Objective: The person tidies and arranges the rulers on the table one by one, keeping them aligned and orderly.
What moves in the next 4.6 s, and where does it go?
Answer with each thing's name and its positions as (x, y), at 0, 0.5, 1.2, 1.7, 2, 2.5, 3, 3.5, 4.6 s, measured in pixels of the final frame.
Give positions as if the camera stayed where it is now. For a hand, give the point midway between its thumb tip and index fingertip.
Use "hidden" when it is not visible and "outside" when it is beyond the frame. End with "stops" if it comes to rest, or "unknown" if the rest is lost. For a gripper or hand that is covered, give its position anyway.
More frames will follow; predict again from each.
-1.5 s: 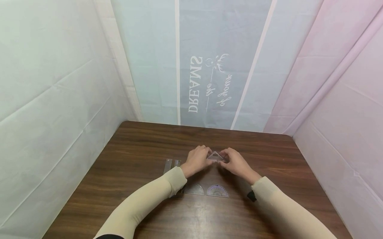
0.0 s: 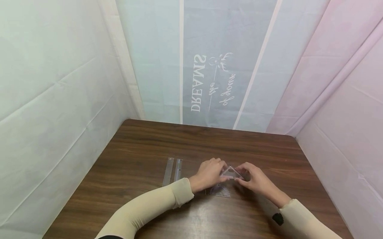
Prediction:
clear plastic triangle ruler: (230, 173) (235, 179) (239, 186) (243, 190) stops
left hand: (231, 176) (235, 181) (238, 190) (241, 194) (241, 195) (242, 195) (242, 195) (242, 194) (231, 174)
right hand: (240, 178) (245, 184) (249, 190) (252, 193) (253, 194) (253, 195) (252, 195) (252, 195) (251, 185)

